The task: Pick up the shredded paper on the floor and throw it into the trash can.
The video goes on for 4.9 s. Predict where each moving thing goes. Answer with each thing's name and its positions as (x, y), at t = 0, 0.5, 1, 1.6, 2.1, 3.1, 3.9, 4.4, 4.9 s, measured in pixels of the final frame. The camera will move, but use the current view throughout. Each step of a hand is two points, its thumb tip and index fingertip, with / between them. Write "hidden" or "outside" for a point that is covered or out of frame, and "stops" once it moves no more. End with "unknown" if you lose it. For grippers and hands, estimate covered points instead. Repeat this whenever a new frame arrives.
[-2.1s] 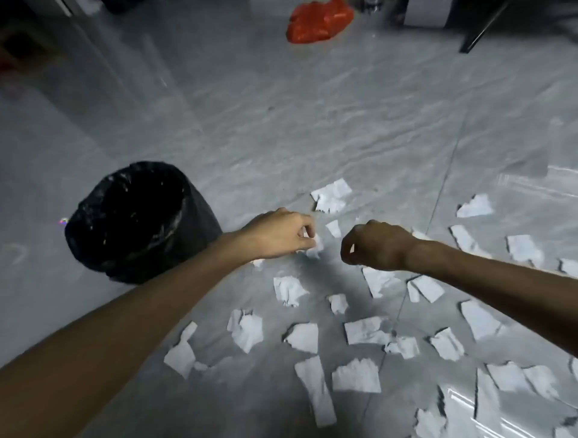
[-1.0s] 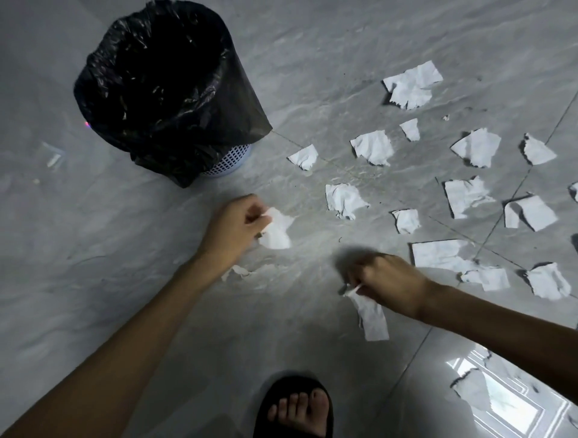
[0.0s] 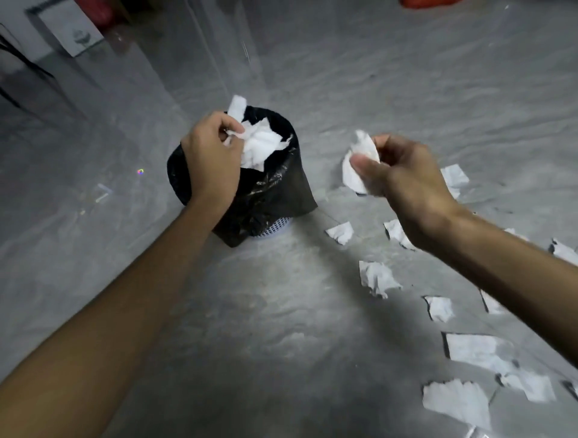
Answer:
white paper scraps: (360, 164) (243, 151) hidden hidden hidden hidden hidden hidden hidden
white paper scraps: (340, 233) (340, 233) (340, 233) (379, 238) (414, 233) hidden hidden hidden hidden
white paper scraps: (378, 277) (378, 277) (369, 276) (434, 309) (461, 268) (255, 147) hidden hidden hidden
white paper scraps: (441, 221) (441, 221) (441, 221) (441, 221) (441, 221) (441, 221) (441, 221) (443, 219) (447, 198)
white paper scraps: (492, 303) (492, 303) (492, 303) (492, 303) (492, 303) (492, 303) (492, 303) (503, 248) (502, 236)
left hand: (228, 145)/(238, 134) (209, 177)/(211, 149) (345, 229)/(355, 213) (379, 240)/(378, 238) (411, 236)/(409, 235) (231, 162)/(226, 152) (425, 221)/(427, 209) (440, 224)/(440, 219) (435, 202)/(439, 204)
right hand: (347, 153)/(348, 150) (247, 132)/(254, 128) (370, 288)/(361, 269) (437, 311)/(435, 306) (461, 266)/(465, 266) (267, 141)/(263, 127) (498, 298)/(488, 272) (510, 254)/(513, 250) (512, 234)/(517, 234)

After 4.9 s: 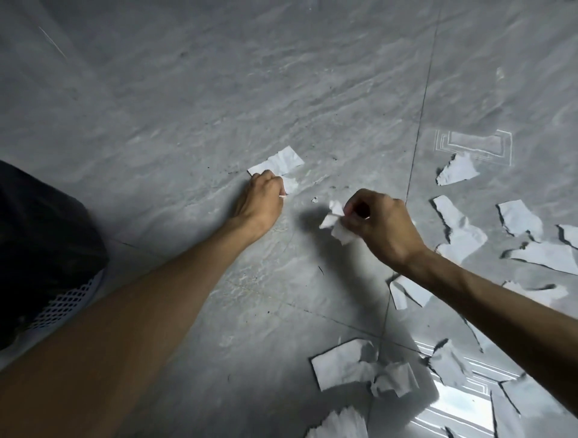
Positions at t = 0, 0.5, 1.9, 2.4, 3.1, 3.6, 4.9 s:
trash can with black liner: (45, 253) (45, 253) outside (127, 237) stops
white paper scraps: (285, 188) (252, 210) hidden hidden hidden hidden hidden
white paper scraps: (338, 222) (301, 225) hidden hidden hidden hidden hidden
white paper scrap: (277, 163) (277, 163) (277, 163) (277, 163) (287, 160) (322, 167) hidden
white paper scraps: (397, 221) (397, 221) hidden hidden (390, 222) (405, 290) hidden
left hand: (274, 196)/(280, 197) (249, 198)/(249, 199) outside (148, 184)/(150, 166) (303, 171)/(285, 156) (317, 174)/(318, 170) (254, 305)/(262, 274)
right hand: (345, 217)/(348, 217) (305, 222)/(311, 223) outside/(6, 229) (213, 217)/(226, 243) (401, 229)/(398, 228) (415, 296)/(417, 294) (353, 322)/(341, 310)

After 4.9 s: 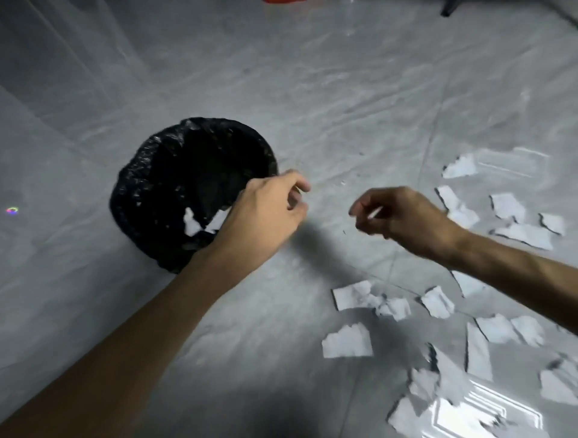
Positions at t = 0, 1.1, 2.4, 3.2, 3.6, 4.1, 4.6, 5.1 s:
white paper scraps: (355, 295) (357, 345) hidden hidden hidden hidden hidden hidden
white paper scraps: (437, 302) (401, 297) (213, 181) hidden hidden hidden hidden hidden
white paper scraps: (406, 417) (406, 417) (406, 417) (406, 417) (406, 417) (403, 432) (468, 375) (471, 304)
white paper scraps: (447, 375) (447, 375) (447, 375) (447, 375) (476, 388) (524, 420) outside (478, 355)
left hand: (305, 208)/(310, 194) (345, 352)/(345, 341) (187, 205)/(190, 188) (424, 328)/(429, 308) (421, 425)/(431, 399) (403, 424)/(405, 412) (470, 366)/(469, 360) (474, 299)/(465, 298)
right hand: (359, 234)/(352, 226) (401, 305)/(402, 303) (236, 177)/(228, 163) (453, 385)/(441, 354) (492, 398)/(497, 395) (543, 423)/(544, 421) outside (487, 359)/(486, 362)

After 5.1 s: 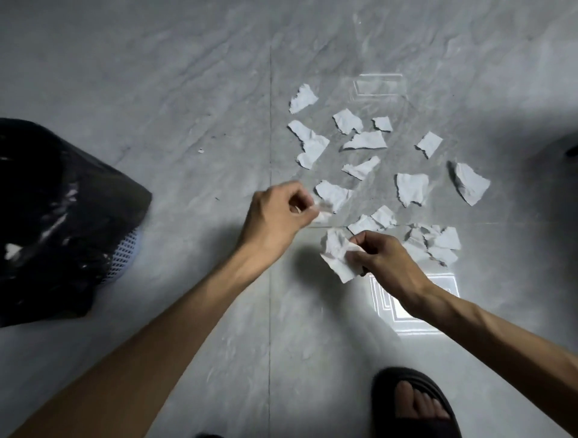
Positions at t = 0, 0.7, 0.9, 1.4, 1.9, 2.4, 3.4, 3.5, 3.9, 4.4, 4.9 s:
trash can with black liner: (63, 221) (63, 221) (63, 221) (63, 221) (63, 221) (63, 221) (63, 221) (63, 221) (63, 221) (63, 221) (73, 207)
white paper scraps: (319, 215) (1, 241) outside hidden hidden hidden hidden hidden hidden hidden hidden
white paper scraps: (340, 255) outside outside hidden hidden hidden hidden hidden hidden hidden hidden
white paper scraps: (373, 221) (373, 221) (373, 221) (373, 221) (373, 221) (370, 226) (317, 179) (304, 172) (64, 87) outside hidden
white paper scraps: (432, 244) (432, 244) (432, 244) (432, 244) (425, 242) (427, 222) (349, 219) (347, 216) (164, 102) outside hidden
left hand: (317, 210)/(309, 212) outside outside (221, 156)/(227, 144) (368, 220)/(366, 200) (362, 229)/(357, 228) (317, 189)/(307, 184) (298, 180)/(287, 177) (52, 97)/(37, 97) outside (17, 159)/(21, 148)
right hand: (349, 254)/(349, 256) outside outside (287, 160)/(278, 158) (421, 238)/(423, 221) (430, 219)/(436, 226) (358, 225)/(356, 226) (346, 206)/(347, 207) (150, 103)/(153, 100) outside (110, 134)/(114, 132)

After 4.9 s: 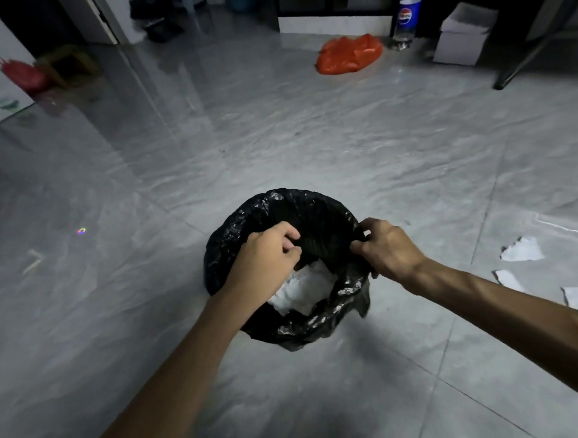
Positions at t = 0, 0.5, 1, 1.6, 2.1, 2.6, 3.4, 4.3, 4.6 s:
trash can with black liner: (289, 269) (366, 267) stops
long white paper scrap: (508, 281) (508, 281) (508, 281) (528, 310) (555, 319) (455, 243) hidden hidden hidden
white paper scraps: outside outside outside outside outside (561, 238) hidden hidden hidden
white paper scraps: (522, 250) (522, 250) (522, 250) (522, 250) (522, 250) (522, 250) (522, 250) (567, 278) outside
left hand: (303, 246)/(307, 237) (511, 267)/(516, 265) (559, 340)/(552, 321) (530, 325)/(526, 326) (553, 324)/(552, 325) (473, 238)/(482, 236) (569, 252)/(570, 243) (571, 276)/(561, 274) outside
right hand: (363, 247)/(362, 242) (555, 283)/(537, 287) outside outside outside (562, 247)/(564, 257) outside outside outside

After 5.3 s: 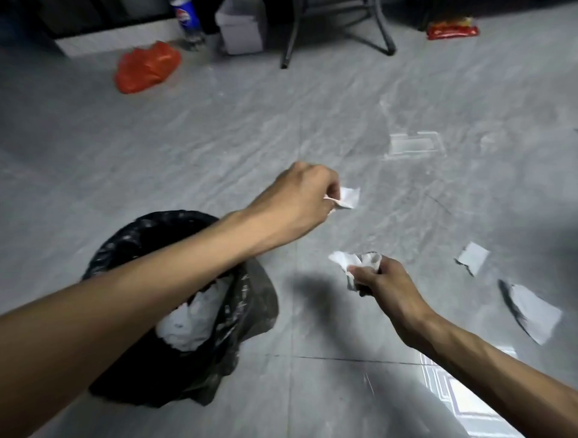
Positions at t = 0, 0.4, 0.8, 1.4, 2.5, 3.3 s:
white paper scraps: (345, 198) (172, 319) hidden hidden hidden hidden
white paper scrap: (356, 266) (186, 238) hidden hidden hidden hidden
small white paper scrap: (473, 257) (473, 257) (473, 257) (473, 257) (375, 223) hidden
large white paper scrap: (535, 312) (533, 311) (530, 309) (527, 307) (393, 240) hidden
left hand: (331, 201)/(334, 200) (164, 319)/(174, 305) (196, 259)/(209, 241) (433, 267)/(438, 251) (351, 217)/(370, 219) (145, 282)/(163, 276)
right hand: (351, 272)/(357, 279) (197, 239)/(196, 234) (254, 236)/(241, 221) (520, 305)/(536, 307) (387, 246)/(384, 233) (206, 254)/(195, 248)

